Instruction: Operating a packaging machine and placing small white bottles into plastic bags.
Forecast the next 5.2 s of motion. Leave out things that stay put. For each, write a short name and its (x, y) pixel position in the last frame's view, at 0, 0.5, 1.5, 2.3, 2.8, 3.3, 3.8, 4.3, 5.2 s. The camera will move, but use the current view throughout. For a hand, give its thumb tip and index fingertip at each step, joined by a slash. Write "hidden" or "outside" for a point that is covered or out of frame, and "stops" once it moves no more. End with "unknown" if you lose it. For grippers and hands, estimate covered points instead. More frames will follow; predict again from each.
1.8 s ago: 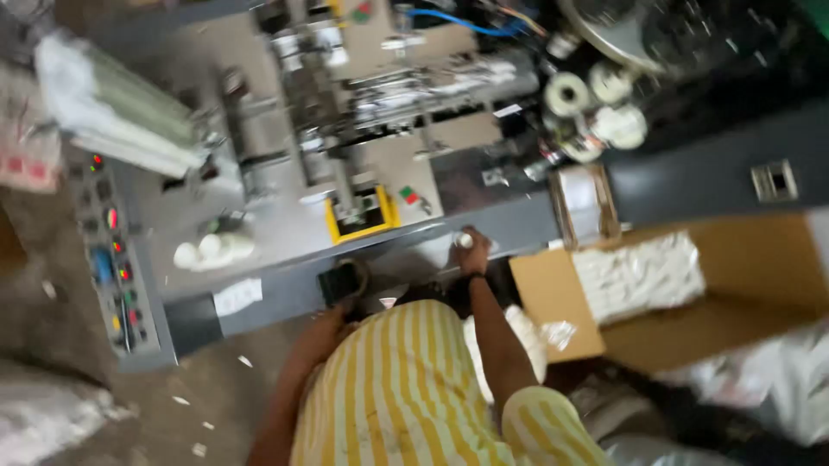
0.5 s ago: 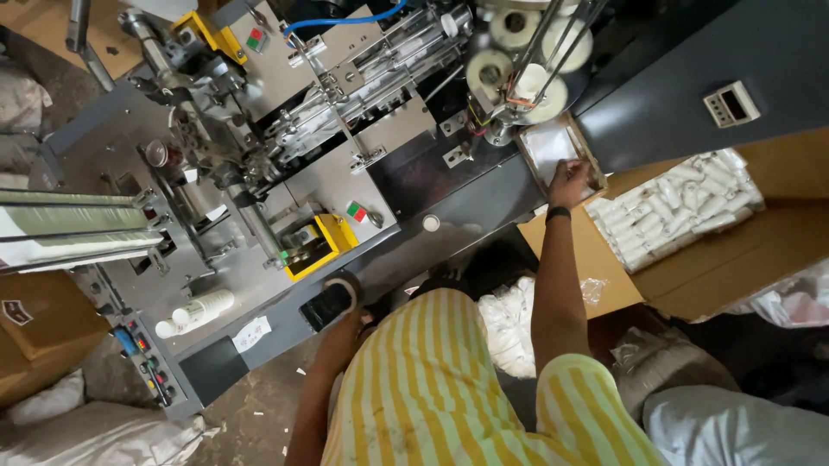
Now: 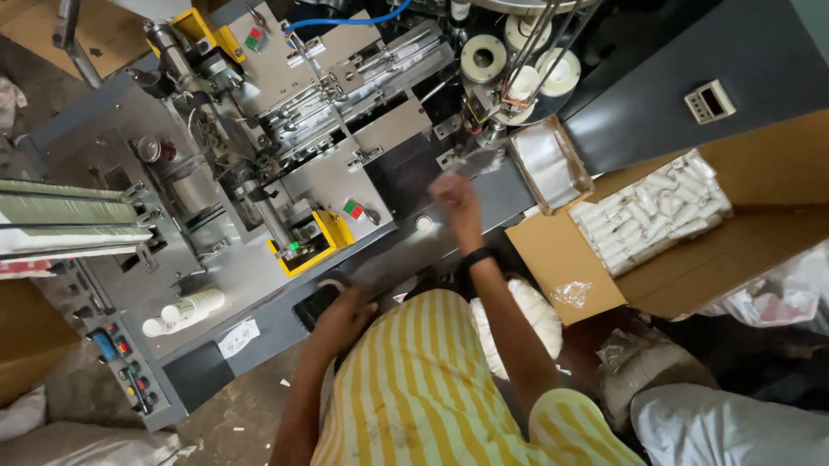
clear plastic bag: hidden (308, 292) (153, 407) (181, 408) (228, 380) (115, 384) (204, 319) (226, 358) (186, 363)
stack of white paper cups: (193, 306) (193, 306) (193, 306) (193, 306) (193, 306) (193, 306) (234, 288) (250, 347) (209, 367)
left hand: (374, 309)/(367, 290) (340, 307)/(334, 311) (208, 375)/(208, 379) (227, 377)/(228, 378) (262, 358)/(265, 357) (207, 366)/(188, 356) (260, 310)/(256, 299) (284, 335)/(272, 325) (251, 358)/(210, 318)
right hand: (437, 190)/(439, 182) (337, 277)/(348, 270) (217, 366)/(219, 363) (239, 377)/(260, 372) (272, 359)/(281, 347) (208, 321)/(198, 315) (260, 288)/(244, 278) (253, 360)/(256, 349) (238, 321)/(234, 310)

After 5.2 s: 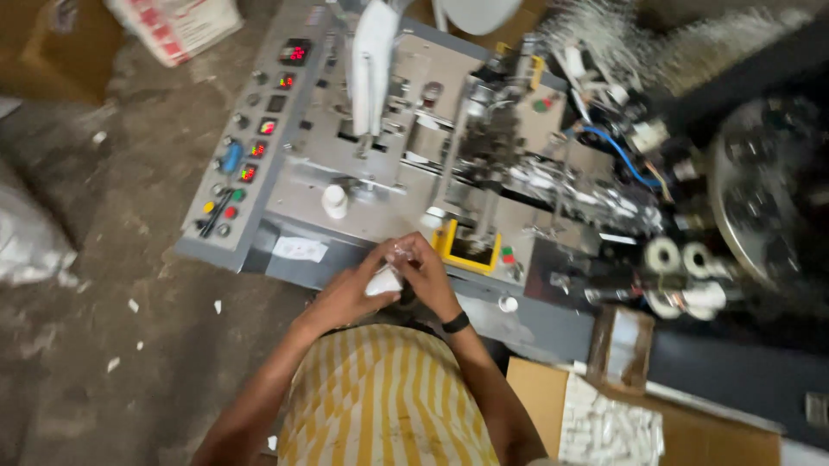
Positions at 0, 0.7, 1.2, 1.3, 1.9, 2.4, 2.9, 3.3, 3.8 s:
clear plastic bag: (391, 267) (419, 305) (501, 312) (517, 329) outside hidden hidden hidden hidden
stack of white paper cups: (383, 281) (409, 313) (495, 313) (513, 328) outside hidden hidden hidden hidden
stack of white paper cups: hidden (709, 291) (709, 291) (709, 291) (727, 288) outside (627, 302) (592, 297) (515, 297)
left hand: (394, 298)/(388, 239) (406, 276)/(413, 267) (457, 288)/(449, 293) (473, 300)/(471, 294) (532, 329)/(529, 314) (559, 317)/(553, 303) (604, 283)/(596, 282) (568, 290)/(560, 291) (558, 324)/(541, 307)
right hand: (391, 258)/(396, 248) (411, 282)/(407, 266) (444, 322)/(453, 272) (468, 344)/(476, 299) (700, 291)/(758, 289) outside (634, 320)/(646, 281) (577, 303)/(587, 288) (509, 297)/(522, 285)

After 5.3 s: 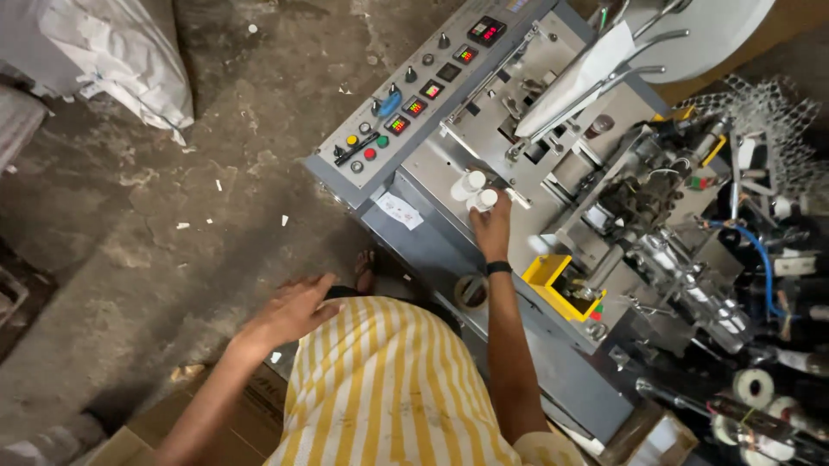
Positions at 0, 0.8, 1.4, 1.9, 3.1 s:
stack of white paper cups: (483, 201) (461, 209) stops
left hand: (338, 308)/(331, 280) (335, 355)/(354, 296) (330, 368)/(363, 298) (336, 372)/(353, 300) (320, 384)/(340, 313)
right hand: (471, 209)/(488, 187) (537, 255)/(543, 257) (546, 251)/(551, 256) (544, 248)/(549, 251) (502, 150)/(525, 140)

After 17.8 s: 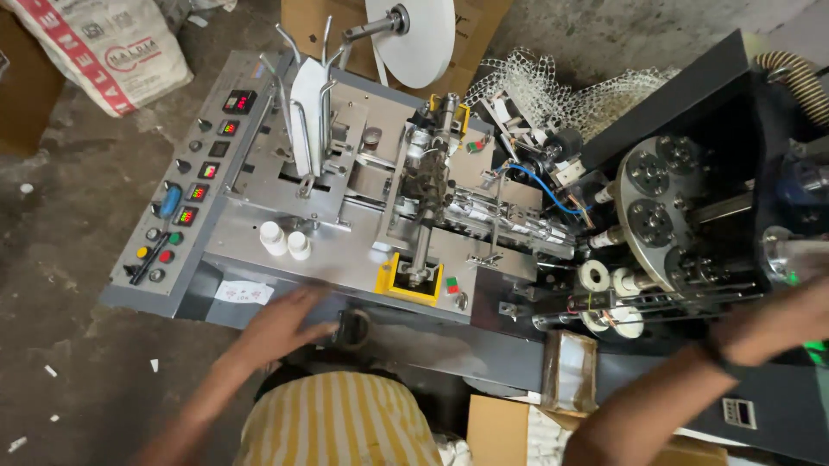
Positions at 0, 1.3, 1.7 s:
tall stack of white paper cups: hidden (274, 300) (246, 279)
left hand: (331, 330)/(329, 289) (259, 309)/(268, 300) (230, 279)/(236, 274)

